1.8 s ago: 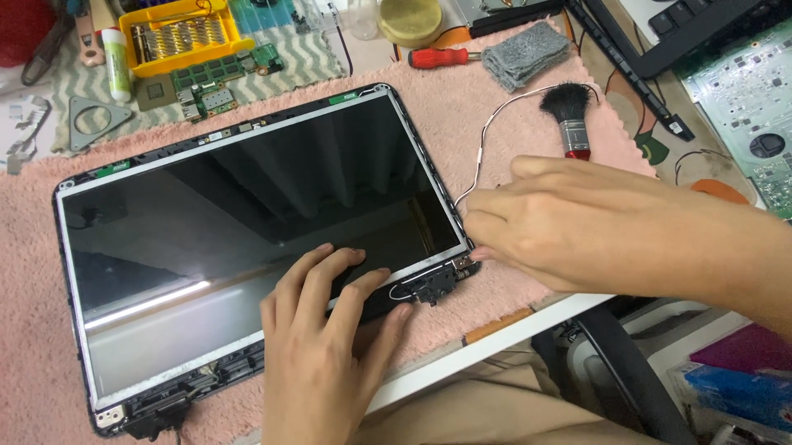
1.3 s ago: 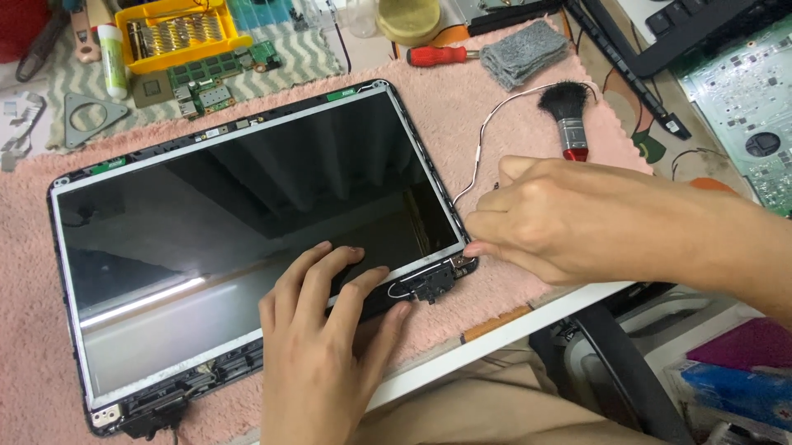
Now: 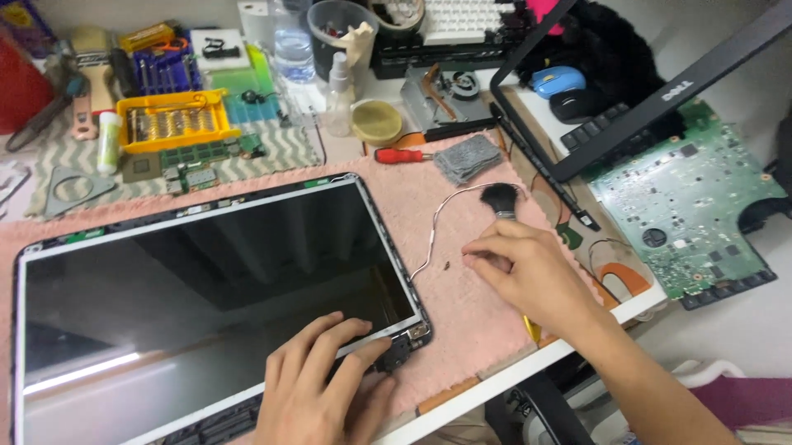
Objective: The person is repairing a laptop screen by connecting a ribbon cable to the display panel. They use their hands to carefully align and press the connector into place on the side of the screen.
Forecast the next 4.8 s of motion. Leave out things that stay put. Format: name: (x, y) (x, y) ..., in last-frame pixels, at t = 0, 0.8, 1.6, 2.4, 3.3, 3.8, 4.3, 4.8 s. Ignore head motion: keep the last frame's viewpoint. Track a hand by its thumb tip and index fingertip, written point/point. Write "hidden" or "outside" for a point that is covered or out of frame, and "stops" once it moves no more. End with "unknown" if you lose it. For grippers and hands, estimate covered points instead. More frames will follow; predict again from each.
slim silver precision screwdriver: (483, 255) (429, 339) (447, 317) (446, 277) (431, 291) stops
right hand: (468, 263)/(461, 248) (430, 340)/(414, 333) (457, 335)/(422, 295) (439, 284)/(433, 274) (428, 297)/(421, 284) (428, 297)/(422, 284) (424, 299)/(419, 284) (426, 304)/(421, 287)

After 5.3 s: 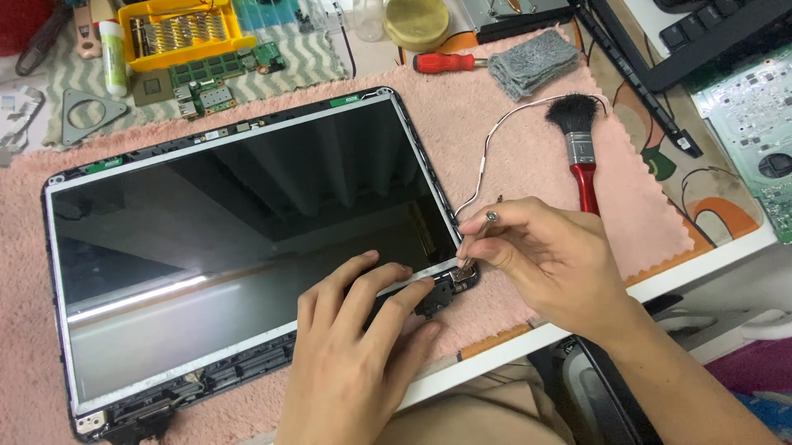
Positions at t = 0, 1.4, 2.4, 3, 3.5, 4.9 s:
slim silver precision screwdriver: (479, 236) (484, 261) (481, 261) (495, 257) (488, 259) (480, 262)
right hand: (473, 253)/(469, 228) (491, 264)/(491, 242) (486, 252)/(488, 239) (477, 263)/(511, 242) (486, 260)/(494, 240) (479, 272)/(488, 244)

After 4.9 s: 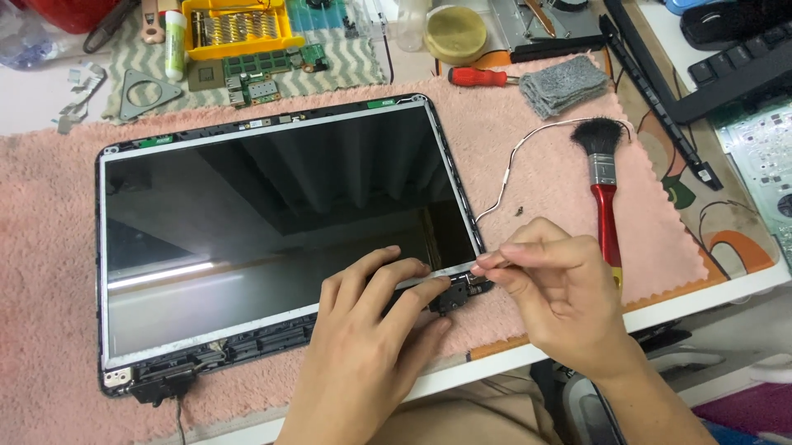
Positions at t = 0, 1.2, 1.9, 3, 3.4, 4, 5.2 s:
slim silver precision screwdriver: (497, 266) (537, 211) hidden (125, 274) (25, 322) outside outside
left hand: (445, 320)/(442, 283) (500, 323)/(476, 280) (470, 291)/(477, 272) (26, 294)/(122, 278) outside/(27, 327) outside/(12, 350) (12, 428)/(19, 405)
right hand: (495, 276)/(507, 249) (516, 223)/(515, 198) (518, 222)/(518, 221) (109, 291)/(104, 292) (19, 339)/(22, 342) outside outside

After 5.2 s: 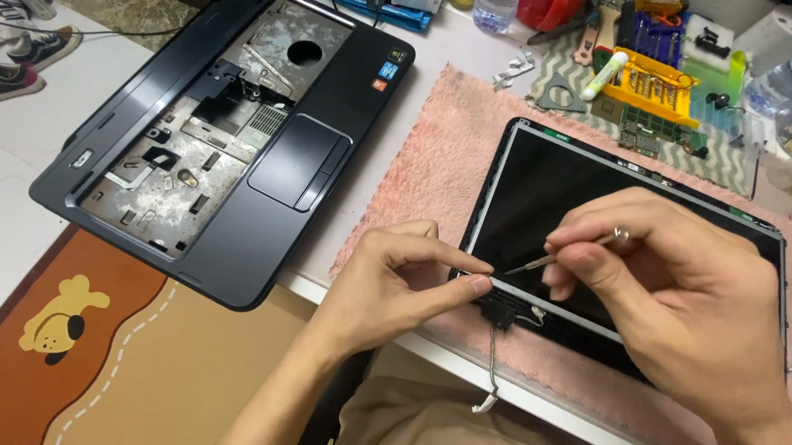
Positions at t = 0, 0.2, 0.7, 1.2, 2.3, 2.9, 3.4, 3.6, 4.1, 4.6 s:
slim silver precision screwdriver: (563, 253) (553, 264) (548, 269) (517, 268) (506, 270) (502, 265) (507, 272) stops
left hand: (487, 285)/(490, 273) (490, 292)/(492, 274) (487, 283)/(487, 274) (481, 290)/(478, 291) (468, 302)/(481, 291) (463, 298)/(477, 292) (469, 303)/(482, 292) (467, 302)/(472, 296) (471, 303)/(482, 291) (468, 302)/(479, 293)
right hand: (565, 243)/(556, 246) (548, 257)/(539, 257) (519, 280)/(535, 271) (491, 277)/(499, 281) (479, 277)/(489, 278) (473, 274)/(485, 272) (476, 283)/(491, 277) stops

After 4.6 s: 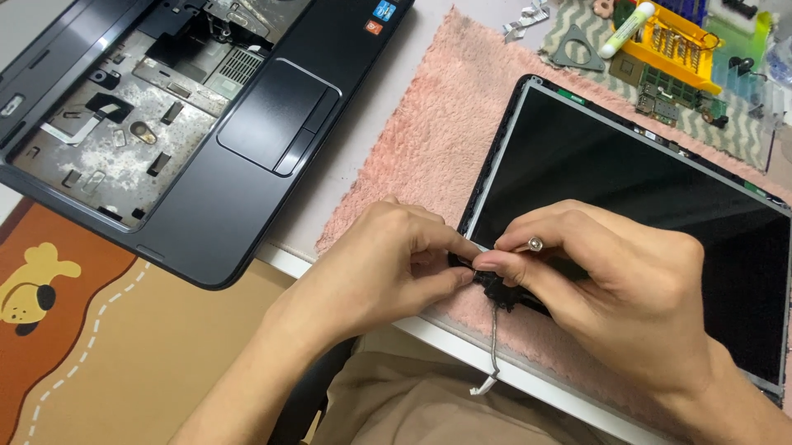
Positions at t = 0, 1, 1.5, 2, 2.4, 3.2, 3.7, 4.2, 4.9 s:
left hand: (471, 281)/(484, 271) (483, 279)/(488, 276) (479, 277)/(476, 283) (468, 281)/(414, 282) (466, 276)/(448, 285) (470, 278)/(480, 272) (474, 264)/(470, 278) (462, 262)/(446, 281) (480, 267)/(477, 274)
right hand: (480, 262)/(504, 252) (476, 266)/(507, 261) (474, 266)/(514, 264) (460, 265)/(534, 281) (477, 261)/(559, 276) (480, 261)/(563, 274) (476, 266)/(560, 272) (472, 247)/(556, 264) (486, 264)/(542, 265)

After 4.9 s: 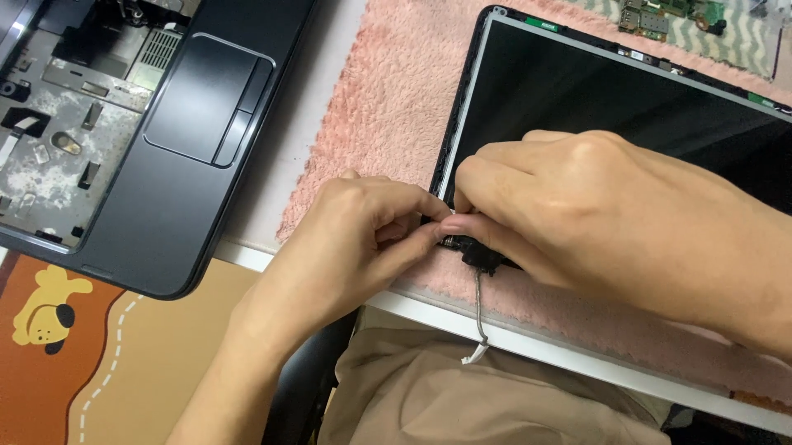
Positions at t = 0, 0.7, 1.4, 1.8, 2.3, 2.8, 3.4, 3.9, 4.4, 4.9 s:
left hand: (451, 233)/(450, 241) (451, 228)/(431, 252) (343, 163)/(390, 116) (387, 146)/(391, 109) (386, 147)/(391, 161) (385, 146)/(392, 126) (398, 152)/(380, 147) (391, 149)/(396, 141) (408, 174)/(403, 171) (396, 202)/(404, 197)
right hand: (454, 229)/(516, 221) (439, 223)/(530, 222) (490, 195)/(529, 224) (453, 241)/(503, 215) (438, 238)/(526, 217) (441, 221)/(515, 227) (441, 231)/(523, 216) (452, 236)/(528, 228) (451, 235)/(500, 224) (467, 220)/(445, 178)

